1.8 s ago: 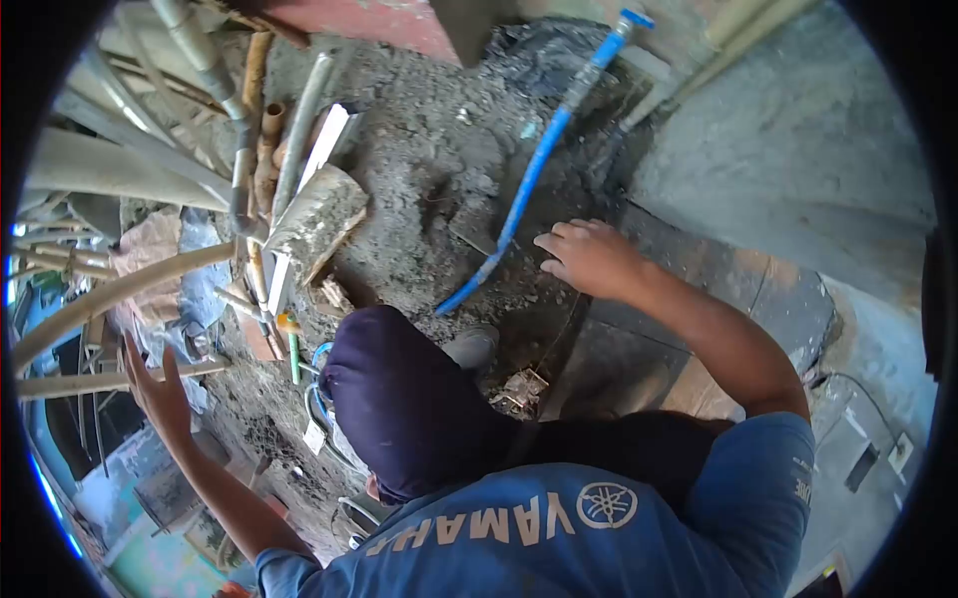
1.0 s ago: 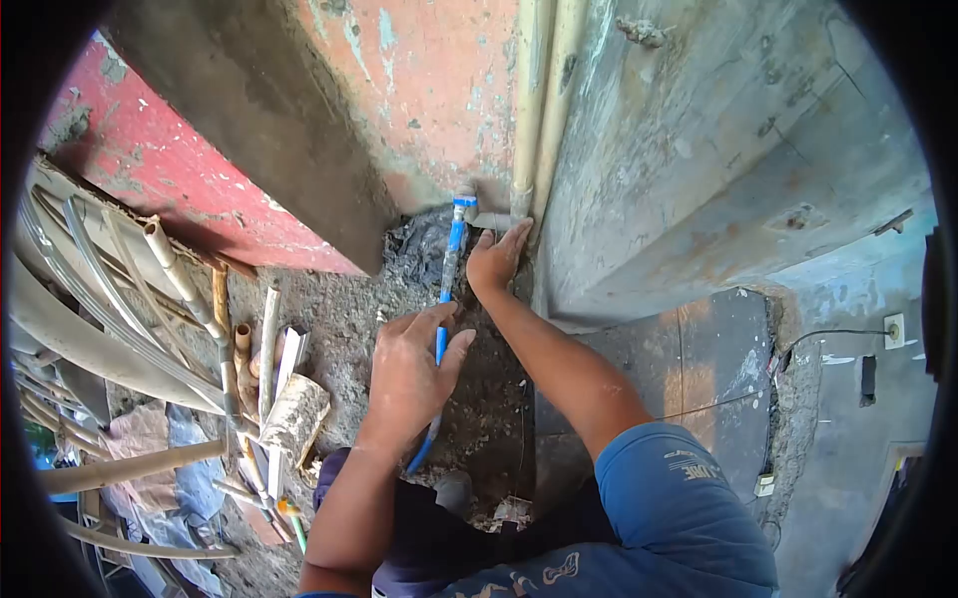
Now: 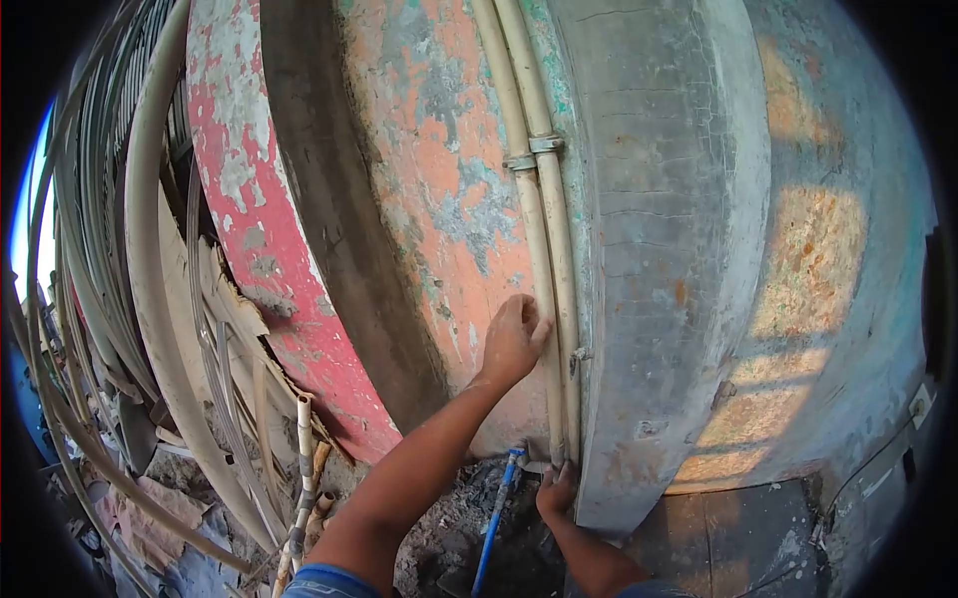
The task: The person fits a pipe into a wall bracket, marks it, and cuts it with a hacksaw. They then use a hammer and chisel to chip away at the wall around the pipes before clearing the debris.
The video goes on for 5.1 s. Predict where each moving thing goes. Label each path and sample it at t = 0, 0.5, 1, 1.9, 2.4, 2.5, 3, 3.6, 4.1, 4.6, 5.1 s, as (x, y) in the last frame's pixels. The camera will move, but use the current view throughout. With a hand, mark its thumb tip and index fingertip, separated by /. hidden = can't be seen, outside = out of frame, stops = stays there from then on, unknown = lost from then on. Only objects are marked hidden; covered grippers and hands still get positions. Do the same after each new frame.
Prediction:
cream PVC pipe with grey tee fitting: (546, 306) (535, 238) (537, 244) (542, 291) (543, 311) (544, 312) (542, 321) (541, 346) (539, 381) (540, 382) (541, 390)
left hand: (547, 316)/(529, 302) (529, 169)/(507, 161) (525, 175)/(499, 166) (504, 167)/(496, 163) (545, 233)/(520, 246) (545, 230)/(521, 244) (547, 240)/(518, 241) (550, 303)/(513, 233) (554, 339)/(518, 266) (556, 341)/(521, 267) (554, 352)/(526, 286)
right hand: (552, 469)/(569, 462) (535, 490)/(562, 478) (520, 528)/(539, 513) (521, 523)/(534, 518) (537, 417)/(569, 404) (535, 411)/(565, 399) (544, 410)/(555, 402) (546, 410)/(552, 401) (545, 410)/(554, 398) (552, 425)/(559, 415) (551, 419)/(555, 413)

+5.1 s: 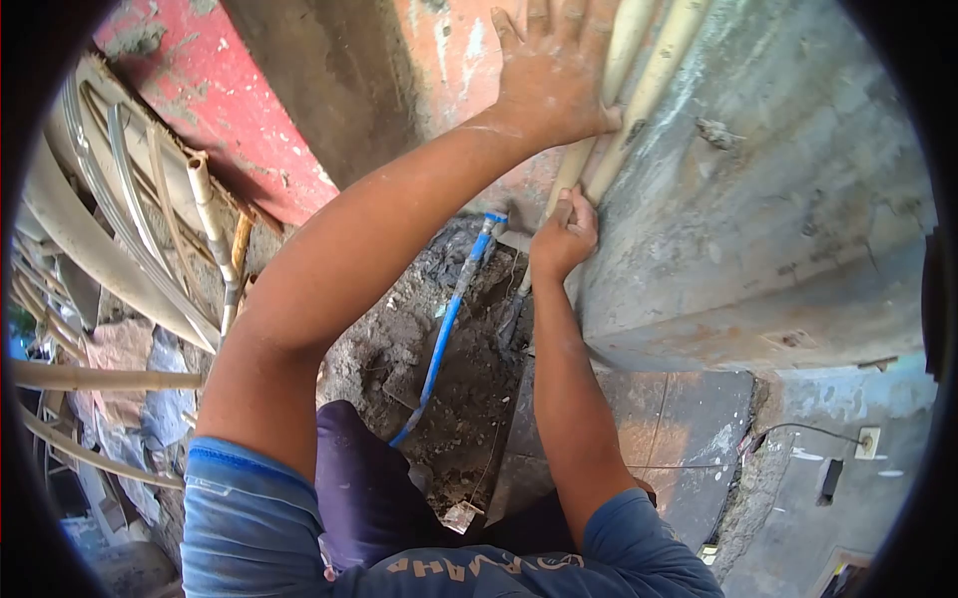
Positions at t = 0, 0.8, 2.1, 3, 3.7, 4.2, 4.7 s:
cream PVC pipe with grey tee fitting: (579, 152) (623, 70) (624, 34) (616, 61) (575, 173) (573, 178) (603, 104)
left hand: (618, 105)/outside (610, 120)/(608, 18) (612, 124)/(597, 25) (616, 122)/(596, 29) (610, 115)/(602, 30) (603, 106)/(596, 27) (601, 139)/(597, 40)
right hand: (567, 194)/(571, 187) (571, 196)/(576, 193) (561, 217)/(606, 212) (561, 217)/(593, 223) (527, 273)/(546, 269) (526, 270)/(534, 265) (527, 276)/(532, 272)

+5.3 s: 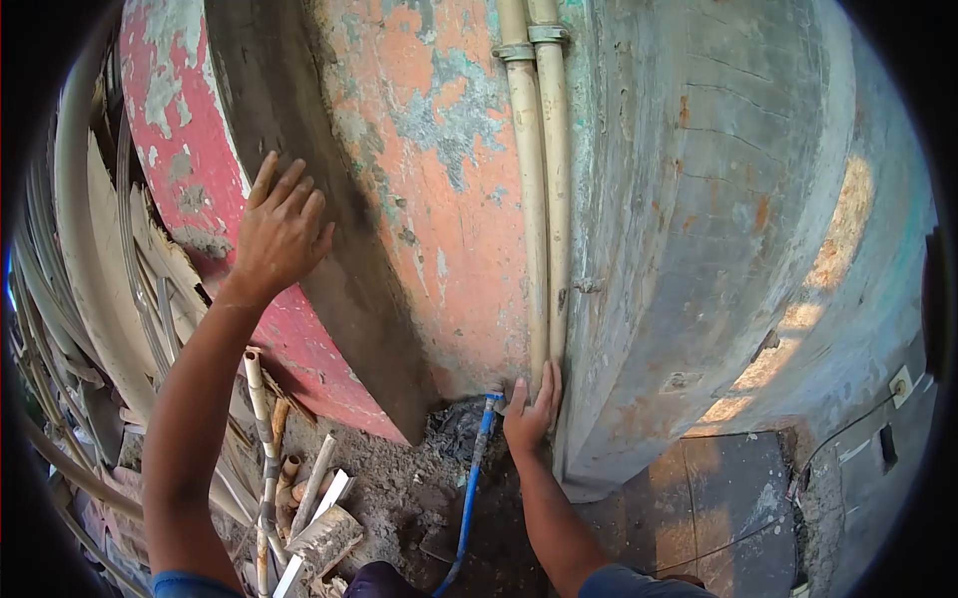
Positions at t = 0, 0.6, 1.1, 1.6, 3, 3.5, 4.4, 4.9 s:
thin string: hidden hidden hidden hidden hidden hidden (539, 467) (542, 388)

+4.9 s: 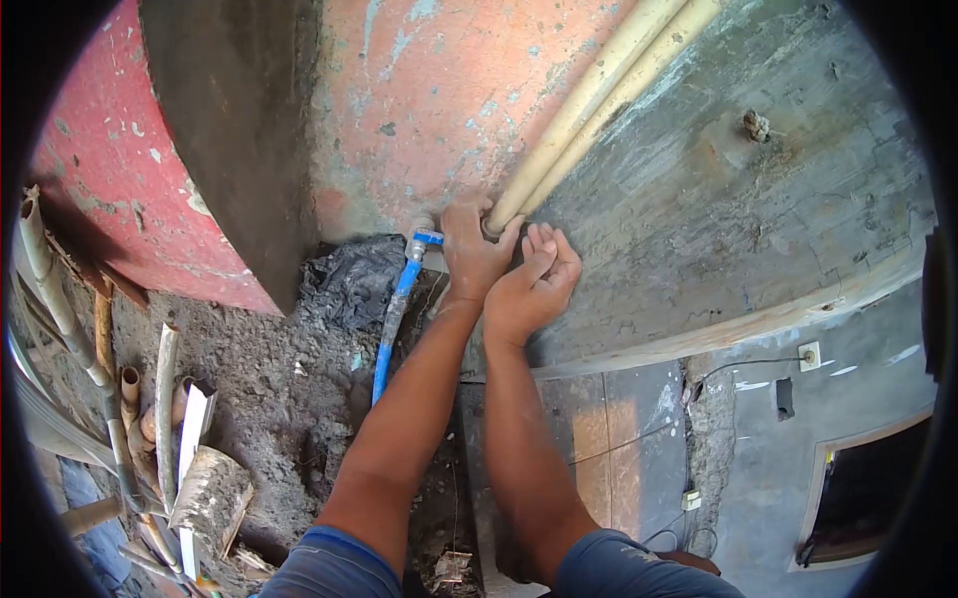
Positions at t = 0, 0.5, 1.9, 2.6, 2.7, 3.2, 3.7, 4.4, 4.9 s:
thin string: (527, 239) (536, 256) (571, 252) (613, 150) (608, 157) (567, 184) (537, 197) (524, 243) (510, 263)
left hand: (511, 221)/(497, 198) (521, 242)/(514, 258) (503, 185)/(487, 170) (540, 197)/(522, 175) (532, 193)/(520, 170) (512, 196)/(515, 181) (499, 185)/(496, 199) (513, 239)/(502, 219) (505, 240)/(499, 217)
right hand: (552, 243)/(555, 231) (581, 275)/(581, 260) (654, 319)/(654, 278) (652, 195)/(649, 193) (638, 197)/(636, 189) (615, 191)/(617, 180) (572, 204)/(577, 197) (528, 269)/(567, 246) (545, 278)/(561, 261)

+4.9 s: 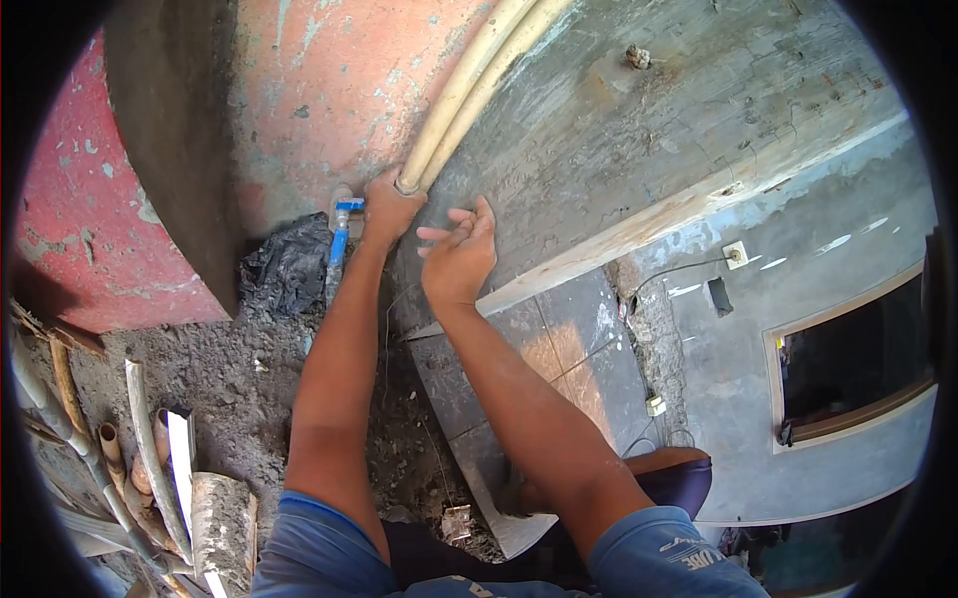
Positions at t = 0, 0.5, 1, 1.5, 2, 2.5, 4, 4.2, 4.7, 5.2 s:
thin string: (431, 212) (393, 296) (436, 195) (431, 192) (455, 378) (462, 259) (426, 258) (424, 259) (422, 397) (417, 287)
left hand: (422, 193)/(412, 174) (422, 193)/(416, 175) (420, 190)/(411, 169) (413, 199)/(395, 191) (416, 203)/(409, 187) (414, 210)/(396, 227) (405, 215)/(386, 206) (397, 225)/(378, 215) (403, 221)/(387, 207) (399, 227)/(395, 237)
right hand: (467, 216)/(478, 199) (463, 221)/(479, 197) (471, 181)/(476, 171) (458, 161)/(461, 156) (453, 169)/(456, 162) (463, 302)/(478, 268) (460, 293)/(469, 262) (464, 289)/(472, 257) (437, 272)/(451, 244) (437, 303)/(449, 273)

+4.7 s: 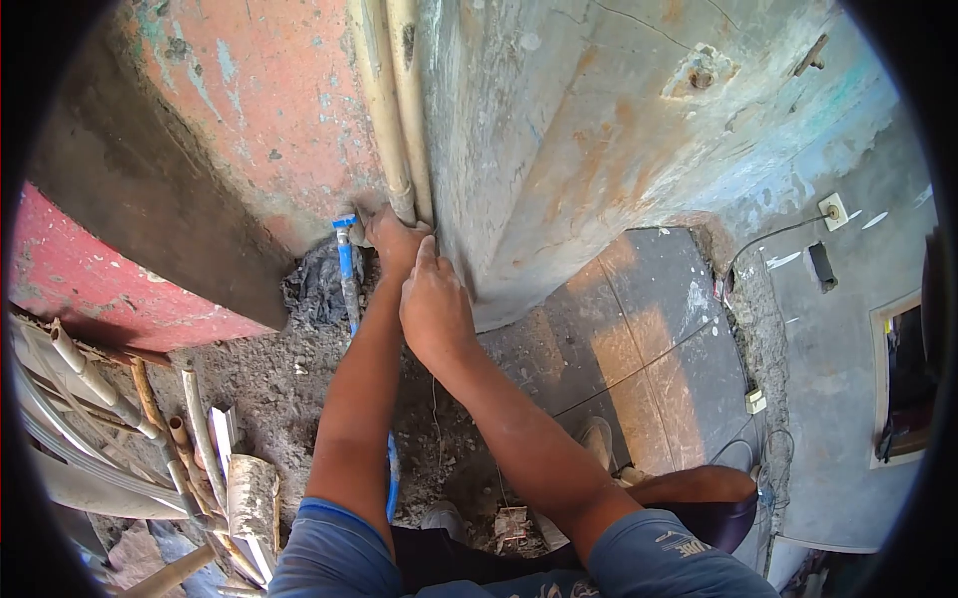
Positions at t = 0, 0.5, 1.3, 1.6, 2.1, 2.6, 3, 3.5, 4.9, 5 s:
thin string: (434, 401) (431, 288) (436, 328) (426, 315) (397, 391) (416, 300) (433, 357) (416, 317) (431, 378) (431, 382)
left hand: (420, 222)/(402, 210) (418, 228)/(415, 239) (424, 290)/(420, 290) (420, 301)/(417, 303) (417, 326)/(411, 329) (408, 296)/(408, 297) (422, 331)/(422, 341) (417, 312)/(413, 323) (419, 232)/(419, 232) (417, 231)/(419, 231)
right hand: (415, 277)/(435, 243) (436, 306)/(451, 272) (439, 343)/(454, 310) (437, 313)/(456, 276) (424, 279)/(444, 248) (430, 309)/(446, 279) (427, 279)/(442, 253) (430, 300)/(442, 271) (434, 291)/(439, 273) (434, 299)/(439, 281)

